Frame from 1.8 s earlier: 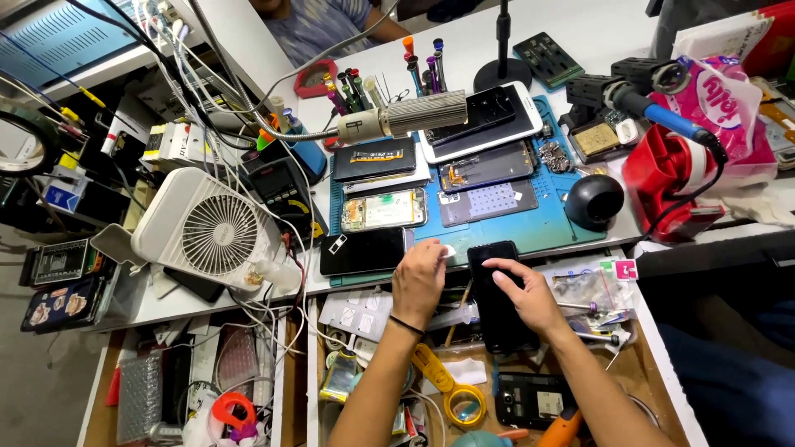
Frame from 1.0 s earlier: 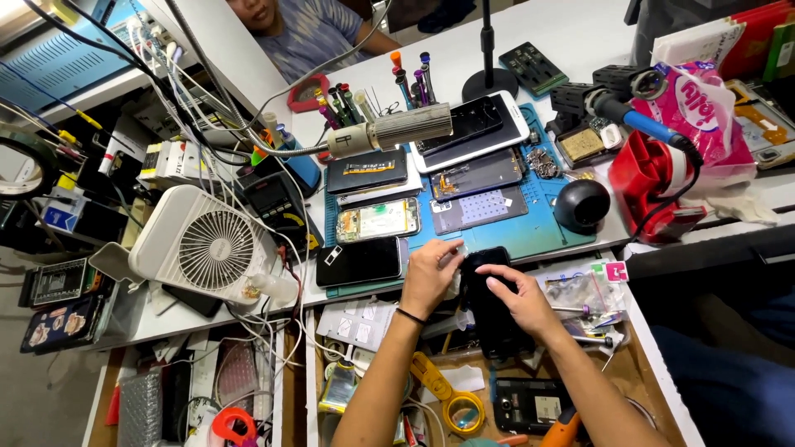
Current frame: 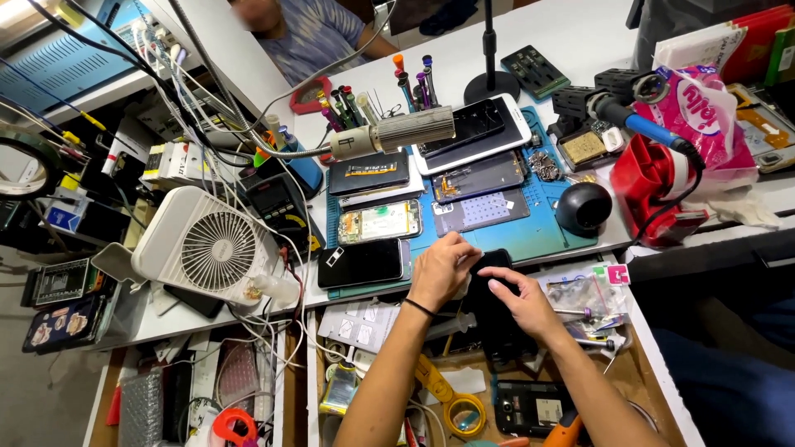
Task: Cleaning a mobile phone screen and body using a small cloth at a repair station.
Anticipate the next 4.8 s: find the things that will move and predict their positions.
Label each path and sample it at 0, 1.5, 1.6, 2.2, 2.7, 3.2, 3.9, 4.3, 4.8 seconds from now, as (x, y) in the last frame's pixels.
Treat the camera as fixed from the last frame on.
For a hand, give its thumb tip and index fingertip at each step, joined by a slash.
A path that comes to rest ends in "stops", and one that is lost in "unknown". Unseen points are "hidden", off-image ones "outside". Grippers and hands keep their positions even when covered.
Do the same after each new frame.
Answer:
black smartphone: (501, 304) (502, 304) (502, 304) (498, 305) (501, 306) (502, 314) (482, 330) (475, 336) (478, 335)
crumpled white cloth: hidden hidden hidden (453, 290) (446, 295) (444, 289) (441, 278) stops
left hand: (477, 259)/(477, 258) (499, 250)/(493, 254) (487, 252)/(483, 255) (463, 255)/(463, 257) (446, 263)/(444, 261) (466, 275)/(466, 249) (449, 290)/(441, 293) (466, 283)/(472, 272) (479, 280)/(478, 276)
right hand: (490, 282)/(479, 272) (488, 282)/(479, 270) (489, 281)/(479, 269) (488, 282)/(478, 270) (490, 282)/(480, 271) (499, 289)/(487, 277) (474, 324)/(459, 319) (468, 329)/(452, 325) (466, 325)/(449, 321)

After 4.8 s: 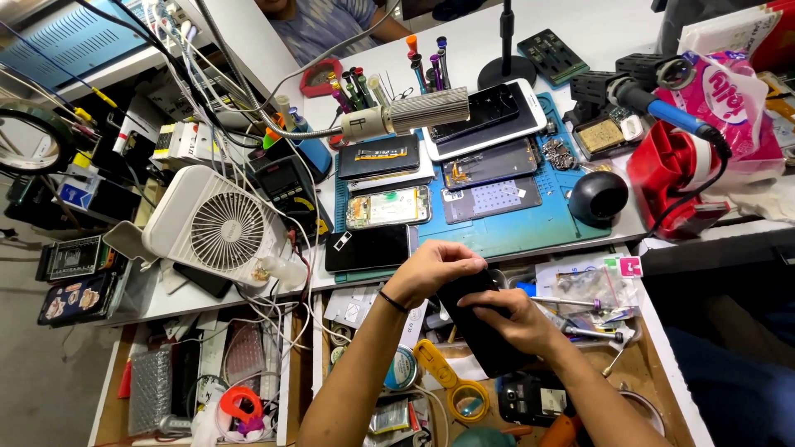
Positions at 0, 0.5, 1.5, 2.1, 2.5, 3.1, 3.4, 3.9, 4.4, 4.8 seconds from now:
black smartphone: (486, 323) (490, 319) (487, 329) (482, 338) (480, 337) (479, 343) (471, 328) (523, 273) (530, 272) (536, 269)
left hand: (488, 268)/(488, 264) (465, 262)/(479, 232) (457, 291)/(475, 244) (452, 300)/(484, 278) (462, 293)/(477, 274) (466, 305)/(486, 271) (439, 287)/(447, 254) (483, 296)/(476, 275) (481, 304)/(485, 284) (481, 302)/(486, 293)
right hand: (474, 313)/(457, 309) (481, 305)/(466, 298) (472, 320)/(455, 315) (462, 325)/(447, 320) (469, 323)/(451, 322) (467, 335)/(447, 334) (551, 278)/(480, 253) (518, 265)/(493, 259) (529, 262)/(505, 261) (525, 265)/(522, 254)

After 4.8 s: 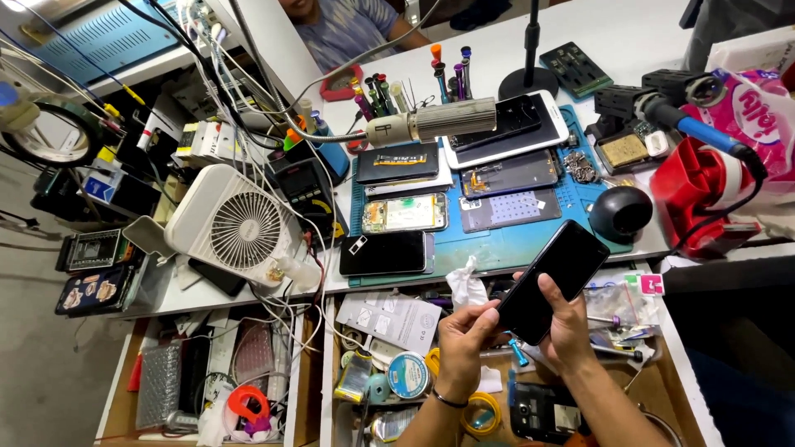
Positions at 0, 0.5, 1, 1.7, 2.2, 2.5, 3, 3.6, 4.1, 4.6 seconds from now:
left hand: (495, 313)/(500, 304) (492, 305)/(487, 320) (493, 314)/(500, 307) (508, 321)/(503, 298) (506, 316)/(505, 291) (510, 316)/(509, 285) (498, 324)/(484, 330) (502, 319)/(505, 294) (501, 318)/(500, 306) (504, 328)/(504, 309)

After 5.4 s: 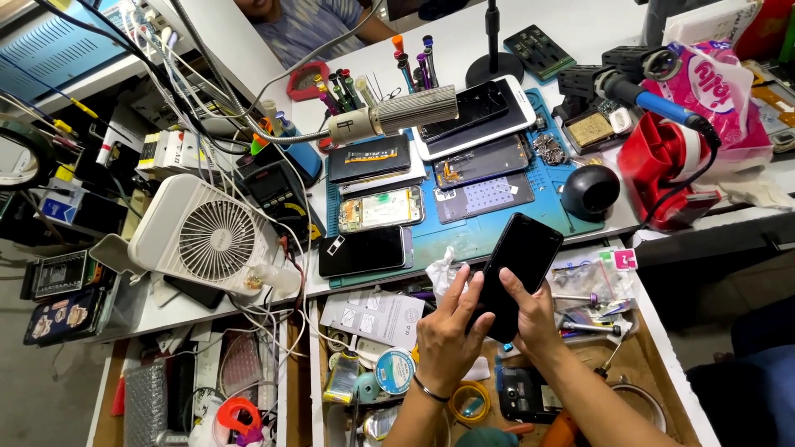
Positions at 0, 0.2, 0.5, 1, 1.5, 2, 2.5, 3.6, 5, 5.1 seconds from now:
black smartphone: (514, 277) (523, 271) (529, 268) (526, 271) (521, 276) (524, 273) (522, 275) (533, 270) (533, 268) (539, 265)
left hand: (493, 315)/(481, 275) (481, 312)/(483, 288) (474, 310)/(472, 300) (480, 311)/(481, 289) (483, 308)/(480, 280) (474, 306)/(472, 293) (465, 301)/(466, 300) (478, 311)/(476, 293) (487, 308)/(487, 284) (487, 311)/(487, 287)
right hand: (503, 271)/(505, 254) (515, 264)/(509, 252) (525, 259)/(518, 247) (515, 264)/(512, 248) (507, 269)/(501, 259) (511, 268)/(509, 254) (507, 271)/(511, 254) (519, 263)/(517, 252) (518, 260)/(516, 250) (527, 255)/(520, 248)

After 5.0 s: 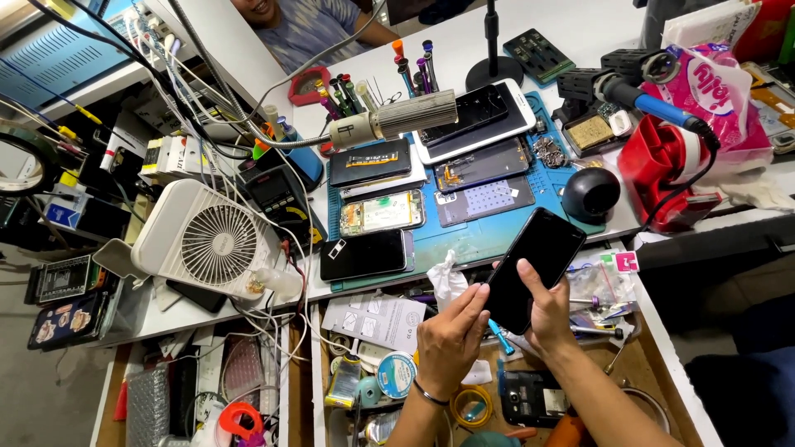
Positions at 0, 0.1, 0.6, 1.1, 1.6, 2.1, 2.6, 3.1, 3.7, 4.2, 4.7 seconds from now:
black smartphone: (534, 271) (539, 267) (506, 282) (538, 267) (513, 278) (505, 283) (534, 268) (506, 283) (523, 274) (510, 282) (513, 279)
left hand: (487, 311)/(488, 287) (488, 314)/(488, 290) (485, 315)/(474, 276) (494, 317)/(490, 286) (489, 317)/(480, 279) (491, 317)/(474, 273) (494, 317)/(489, 286) (493, 317)/(477, 274) (488, 318)/(484, 293) (487, 314)/(479, 280) (477, 314)/(470, 288)
right hand: (518, 263)/(517, 252) (527, 258)/(521, 251) (495, 279)/(490, 271) (526, 256)/(520, 251) (503, 272)/(499, 261) (494, 278)/(491, 267) (523, 259)/(519, 248) (495, 279)/(491, 267) (514, 267)/(507, 256) (497, 279)/(493, 266) (504, 271)/(494, 263)

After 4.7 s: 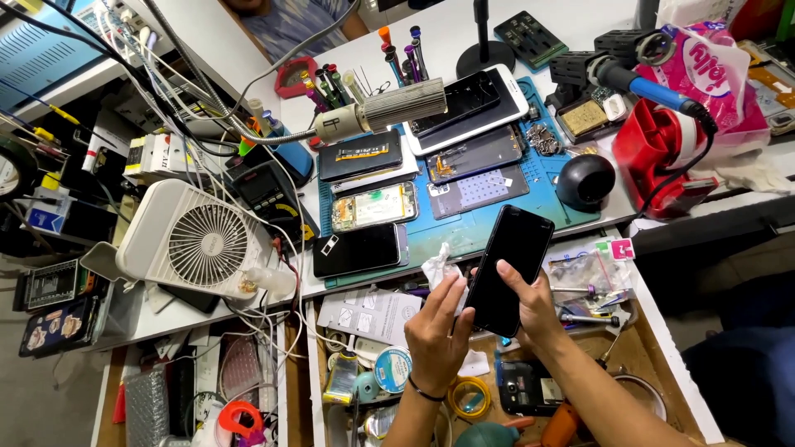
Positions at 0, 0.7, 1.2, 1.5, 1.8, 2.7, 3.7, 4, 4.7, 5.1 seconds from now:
black smartphone: (508, 271) (488, 287) (497, 278) (480, 292) (491, 281) (481, 294) (475, 298) (474, 298) (514, 263) (517, 263)
left hand: (472, 309)/(464, 282) (487, 316)/(445, 263) (480, 306)/(469, 271) (478, 310)/(445, 260) (452, 300)/(445, 297) (451, 299)/(420, 264) (474, 312)/(439, 260) (473, 309)/(440, 258) (467, 311)/(465, 310) (482, 311)/(473, 290)
right hand: (498, 263)/(489, 255) (475, 286)/(471, 280) (486, 274)/(483, 263) (469, 290)/(462, 276) (479, 277)/(471, 273) (469, 292)/(464, 284) (465, 298)/(460, 279) (464, 297)/(458, 282) (509, 254)/(501, 250) (510, 255)/(506, 243)

